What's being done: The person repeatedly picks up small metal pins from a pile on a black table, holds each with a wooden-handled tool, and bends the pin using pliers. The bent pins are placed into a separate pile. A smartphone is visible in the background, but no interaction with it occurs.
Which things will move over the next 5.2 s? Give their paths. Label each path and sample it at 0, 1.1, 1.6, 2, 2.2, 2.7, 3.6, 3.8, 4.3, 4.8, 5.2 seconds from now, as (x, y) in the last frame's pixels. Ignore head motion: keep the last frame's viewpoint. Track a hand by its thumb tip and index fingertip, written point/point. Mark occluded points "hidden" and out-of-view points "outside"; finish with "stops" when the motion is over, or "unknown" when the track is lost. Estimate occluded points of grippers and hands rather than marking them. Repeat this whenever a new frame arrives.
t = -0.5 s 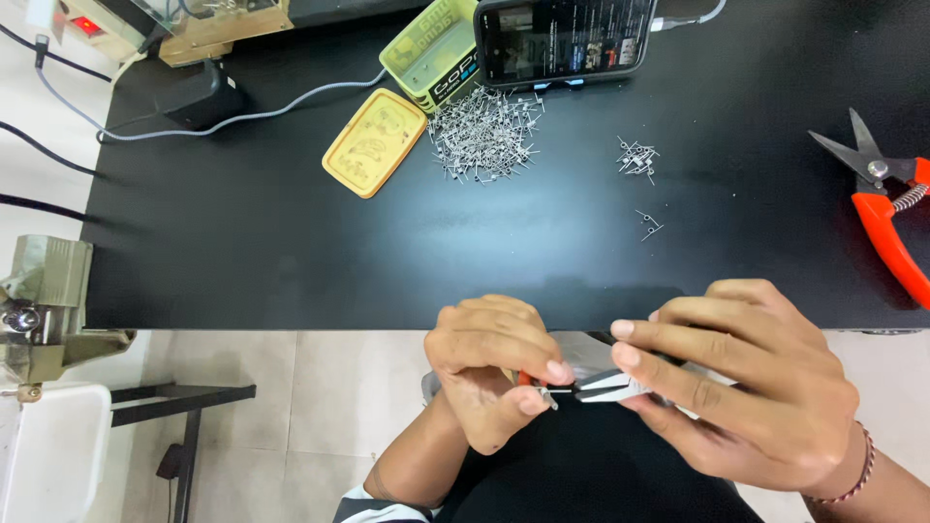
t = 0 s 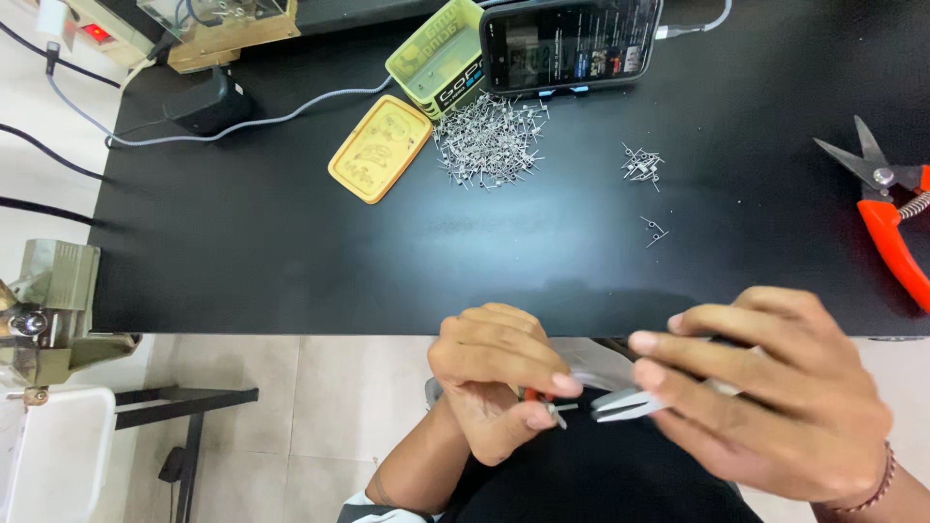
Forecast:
black-handled pliers: (642, 401) (688, 241) (686, 269) (636, 286) (625, 285) (619, 285) (626, 288) (618, 281) (612, 285) (621, 284) (622, 282)
wooden-handled tool: (529, 394) (524, 296) (549, 305) (509, 288) (506, 288) hidden hidden (507, 291) (510, 294) (514, 292) (517, 280)
small metal pin: (561, 411) hidden (596, 271) (554, 254) (551, 253) (562, 256) (543, 249) (543, 246) (561, 254) (566, 253) (566, 249)
small metal pin: (657, 237) (643, 235) (607, 264) (554, 255) (548, 255) (559, 258) (541, 249) (540, 252) (551, 257) (552, 252) (549, 234)
left hand: (550, 406)/(569, 385) (564, 280)/(567, 243) (600, 286)/(605, 258) (546, 265)/(543, 239) (543, 266)/(550, 254) (548, 266)/(566, 260) (530, 261)/(549, 247) (549, 274)/(546, 249) (557, 277)/(557, 253) (557, 273)/(559, 251) (545, 253)/(543, 235)
right hand: (644, 399)/(636, 373) (662, 247)/(653, 246) (621, 268)/(620, 259) (617, 298)/(602, 255) (603, 293)/(594, 252) (600, 295)/(594, 257) (603, 296)/(597, 256) (598, 288)/(591, 250) (602, 303)/(581, 261) (601, 294)/(596, 253) (605, 297)/(598, 258)

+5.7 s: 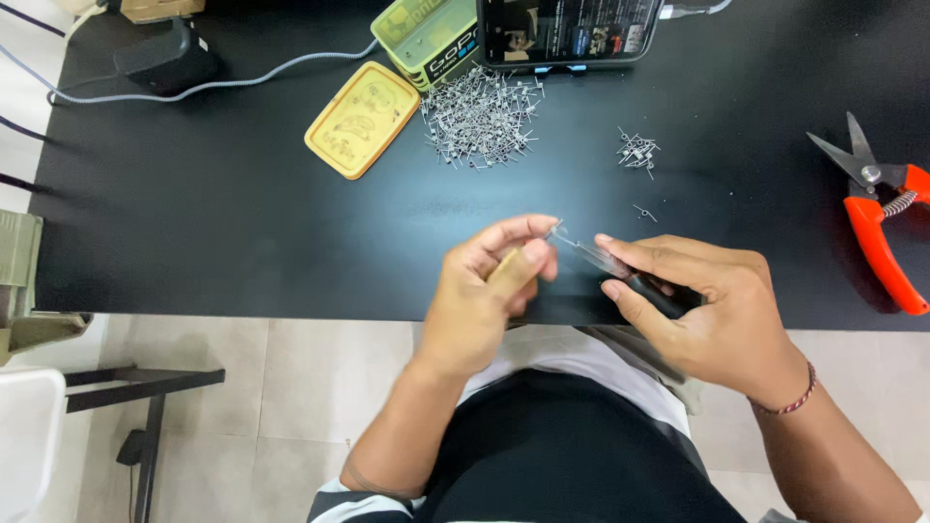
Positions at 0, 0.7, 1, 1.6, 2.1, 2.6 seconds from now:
black-handled pliers: (626, 272) (630, 273) (632, 271) (635, 272) (649, 271) (673, 291)
wooden-handled tool: (507, 263) (531, 290) (550, 264) (523, 280) (526, 273) hidden
small metal pin: (557, 228) (566, 243) (574, 233) (573, 244) (573, 238) hidden
left hand: (541, 247)/(547, 223) (553, 258)/(567, 242) (565, 252)/(567, 238) (574, 265)/(568, 230) (568, 257)/(575, 236) (571, 356)/(566, 344)
right hand: (606, 282)/(602, 243) (611, 283)/(603, 248) (615, 282)/(612, 249) (615, 284)/(605, 246) (625, 284)/(617, 242) (642, 298)/(640, 258)

